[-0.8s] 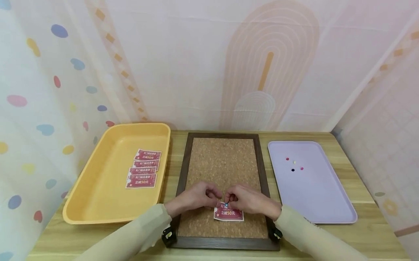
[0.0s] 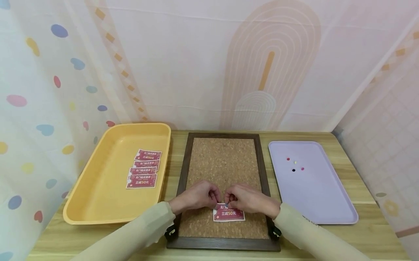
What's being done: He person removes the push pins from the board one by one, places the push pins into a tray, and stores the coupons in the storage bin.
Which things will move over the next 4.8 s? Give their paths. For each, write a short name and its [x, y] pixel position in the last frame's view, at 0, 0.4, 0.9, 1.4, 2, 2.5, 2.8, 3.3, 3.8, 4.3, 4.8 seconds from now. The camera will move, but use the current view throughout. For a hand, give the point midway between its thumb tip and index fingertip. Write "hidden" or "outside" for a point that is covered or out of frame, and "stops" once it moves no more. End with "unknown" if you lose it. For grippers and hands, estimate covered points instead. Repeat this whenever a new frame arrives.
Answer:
red paper coupon: [228, 212] [228, 212] [228, 212] [228, 213] [225, 207] [224, 197] [219, 193] [213, 191] [203, 185] [193, 181] [181, 177]
blue push pin: [227, 205] [227, 205] [228, 204] [230, 202] [234, 192] [234, 188] [235, 186] [239, 183] [246, 180] [254, 178] [264, 174]
left hand: [208, 204] [209, 204] [209, 204] [209, 204] [206, 197] [202, 188] [200, 185] [194, 182] [182, 178] [172, 175] [158, 172]
right hand: [219, 203] [219, 204] [220, 205] [221, 200] [225, 190] [225, 186] [226, 185] [231, 182] [238, 180] [246, 178] [256, 174]

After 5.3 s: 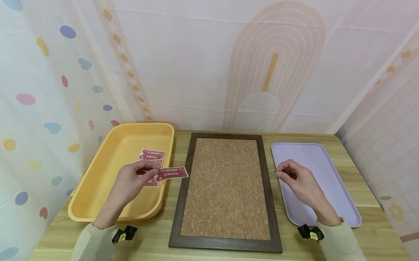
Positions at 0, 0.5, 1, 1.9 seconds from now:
red paper coupon: [172, 173] [161, 174] [149, 178] [141, 184]
blue push pin: [275, 172] [283, 171] [291, 171] [304, 175]
left hand: [149, 169] [141, 169] [131, 171] [124, 177]
right hand: [266, 172] [274, 171] [282, 171] [293, 174]

